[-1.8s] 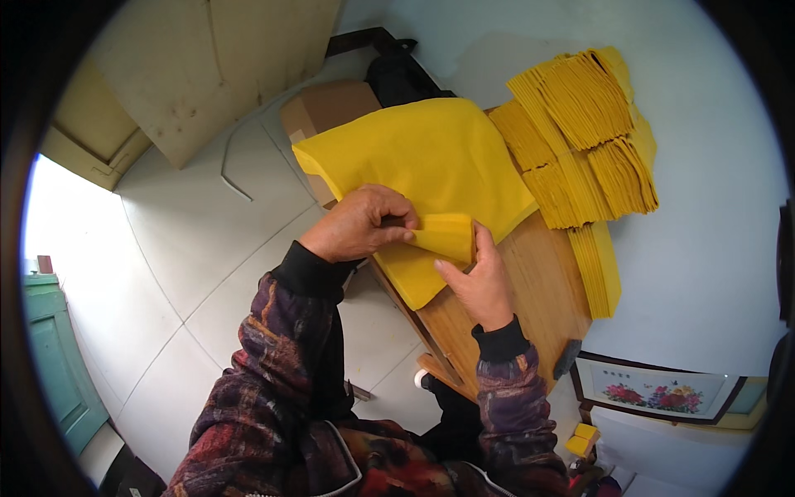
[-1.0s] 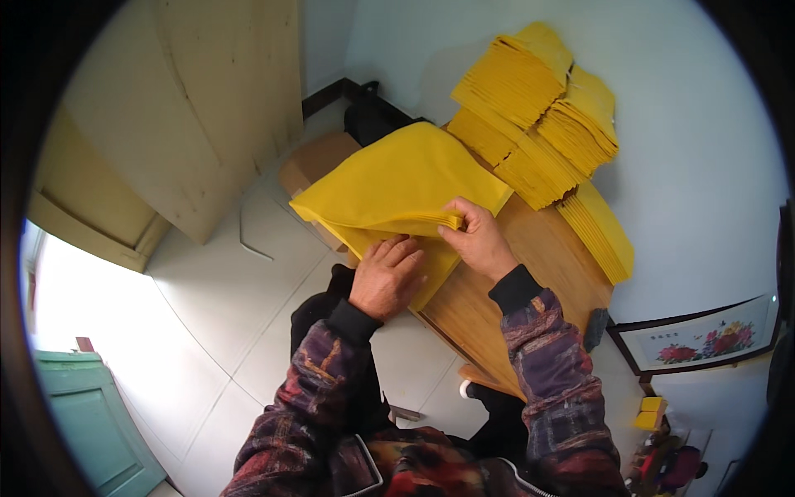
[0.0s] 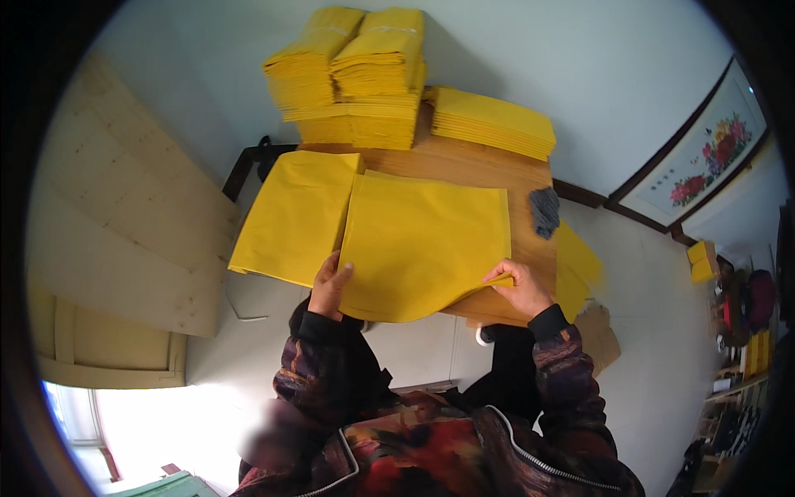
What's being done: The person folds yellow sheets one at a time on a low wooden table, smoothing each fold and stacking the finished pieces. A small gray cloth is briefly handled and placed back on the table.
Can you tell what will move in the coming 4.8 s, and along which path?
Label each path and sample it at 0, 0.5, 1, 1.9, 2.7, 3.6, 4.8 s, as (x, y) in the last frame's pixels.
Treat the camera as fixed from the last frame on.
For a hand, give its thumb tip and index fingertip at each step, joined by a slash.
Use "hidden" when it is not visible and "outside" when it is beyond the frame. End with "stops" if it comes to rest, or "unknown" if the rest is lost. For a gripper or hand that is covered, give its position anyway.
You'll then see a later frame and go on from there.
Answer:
bunch of yellow sheets: (425, 242) (443, 254) stops
left hand: (347, 263)/(345, 250) (364, 284)/(356, 247) (366, 273)/(360, 247) (367, 258)/(360, 260) (358, 306)/(359, 308) stops
right hand: (495, 286)/(490, 281) (514, 307)/(510, 299) (525, 266)/(535, 254) (526, 244)/(531, 248) stops

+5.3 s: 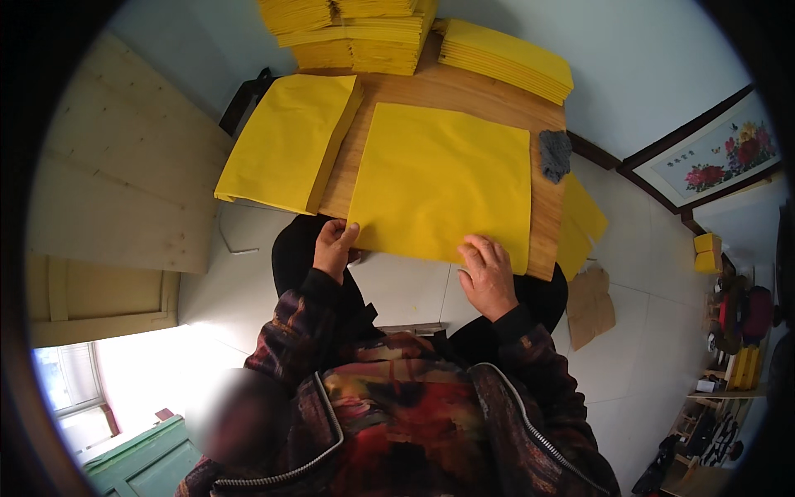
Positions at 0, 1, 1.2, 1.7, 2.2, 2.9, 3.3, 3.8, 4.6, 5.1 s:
right hand: (465, 269)/(463, 249) (440, 245)/(434, 231) (452, 247)/(449, 228) (518, 278)/(527, 255) (526, 272)/(526, 254) (515, 226)/(514, 214) (517, 206)/(517, 196) (517, 184)/(518, 174) (523, 238)/(520, 230) (518, 204)/(515, 196)

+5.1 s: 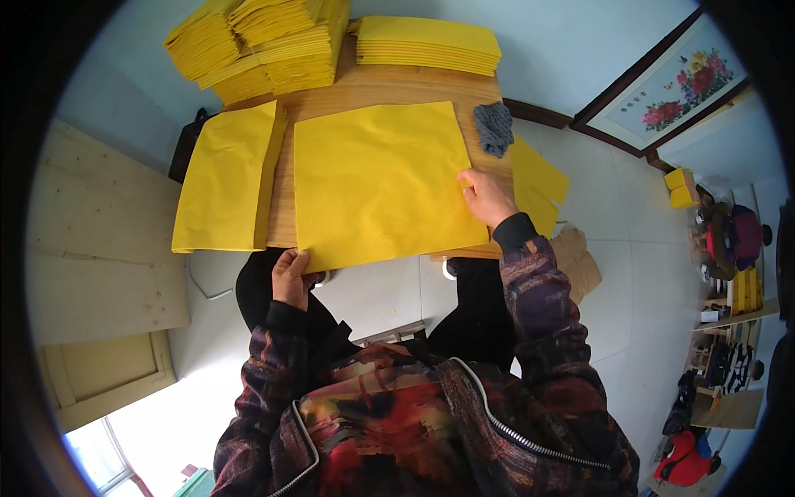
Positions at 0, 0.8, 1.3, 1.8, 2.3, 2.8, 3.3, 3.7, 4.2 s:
bunch of yellow sheets: (385, 183) (379, 181) (377, 180) (381, 178) (379, 190) (387, 185) (391, 194) (387, 207) (382, 253)
left hand: (304, 249)/(304, 252) (307, 250)/(300, 248) (299, 251)/(290, 243) (371, 255)/(371, 245) (391, 260)/(377, 242) (379, 253)/(375, 233) (373, 251)/(370, 231) (361, 266)/(362, 244) (360, 281)/(359, 259)
right hand: (467, 188)/(461, 180) (428, 263)/(423, 236) (423, 254)/(418, 245) (428, 241)/(428, 239) (422, 238)/(427, 241) (400, 257)/(415, 243) (410, 265)/(414, 245) (418, 261)/(419, 244) (409, 300)/(406, 272)

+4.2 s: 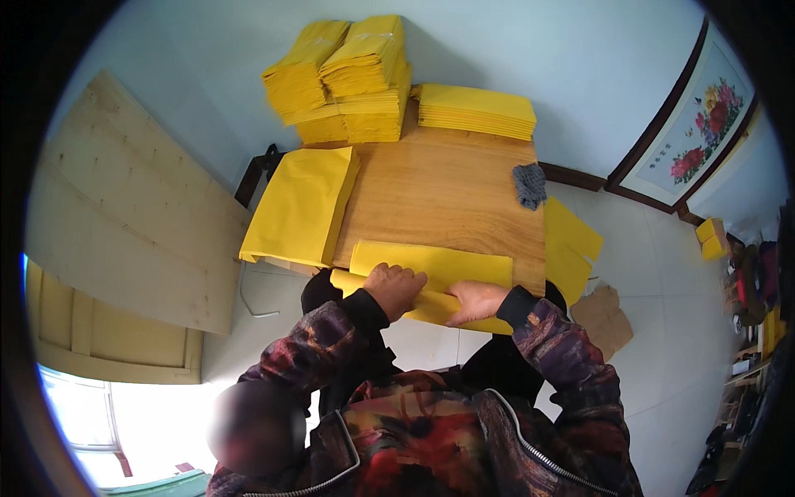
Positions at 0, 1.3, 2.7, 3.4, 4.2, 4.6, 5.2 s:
bunch of yellow sheets: (430, 285) (416, 317) (410, 326) (418, 292) (411, 291) (408, 291) (384, 257)
left hand: (408, 307)/(410, 288) (406, 303)/(406, 290) (387, 325)/(390, 306) (359, 272)/(353, 262) (397, 296)/(402, 284) (367, 289)/(381, 281) (407, 302)/(427, 269)
right hand: (449, 326)/(448, 304) (444, 344)/(442, 326) (440, 352)/(432, 342) (450, 327)/(439, 317) (456, 330)/(437, 323) (456, 328)/(439, 321) (434, 323)/(414, 306)

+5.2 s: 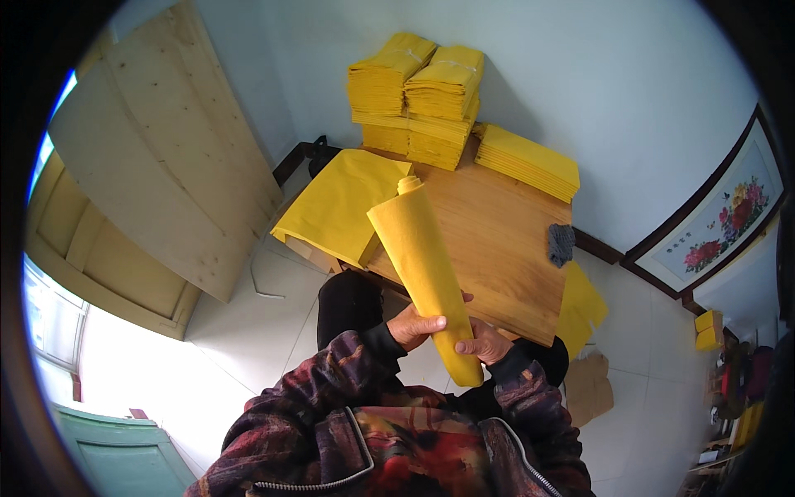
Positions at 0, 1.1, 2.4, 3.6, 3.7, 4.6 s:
bunch of yellow sheets: (426, 273) (440, 228) (483, 221) (444, 282) (448, 282) (461, 250)
left hand: (442, 319)/(461, 295) (475, 274)/(476, 267) (482, 283)/(475, 262) (441, 279)/(441, 269) (444, 279)/(445, 269) (432, 329)/(439, 320)
right hand: (456, 346)/(437, 326) (441, 293)/(462, 273) (454, 275)/(467, 265) (462, 314)/(465, 299) (468, 303)/(471, 295) (497, 213)/(493, 206)

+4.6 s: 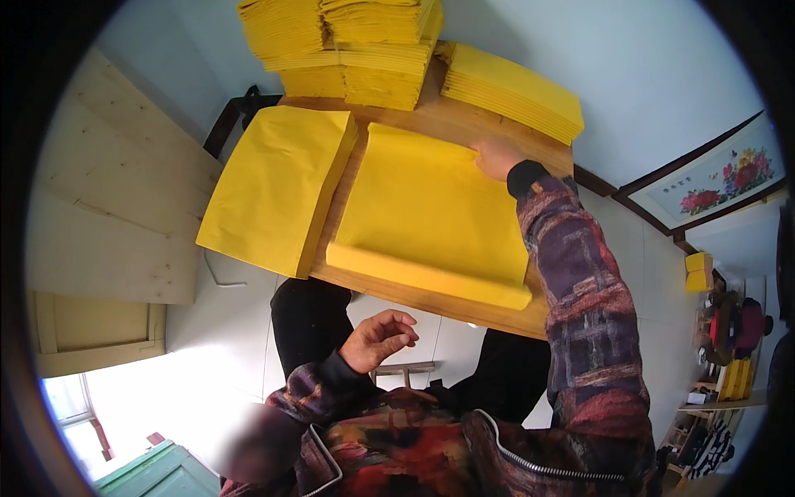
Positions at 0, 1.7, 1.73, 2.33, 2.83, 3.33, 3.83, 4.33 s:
left hand: (406, 340)/(413, 325) (417, 318)/(429, 289) (417, 319)/(430, 289) (420, 319)/(433, 288) (422, 324)/(432, 288) (421, 319)/(427, 262) unknown
right hand: (476, 161)/(470, 150) (521, 260)/(517, 250) (521, 260)/(518, 250) (522, 268)/(517, 255) (518, 268)/(514, 255) (517, 279)/(509, 267) (521, 259)/(511, 254) (488, 319)/(502, 284)

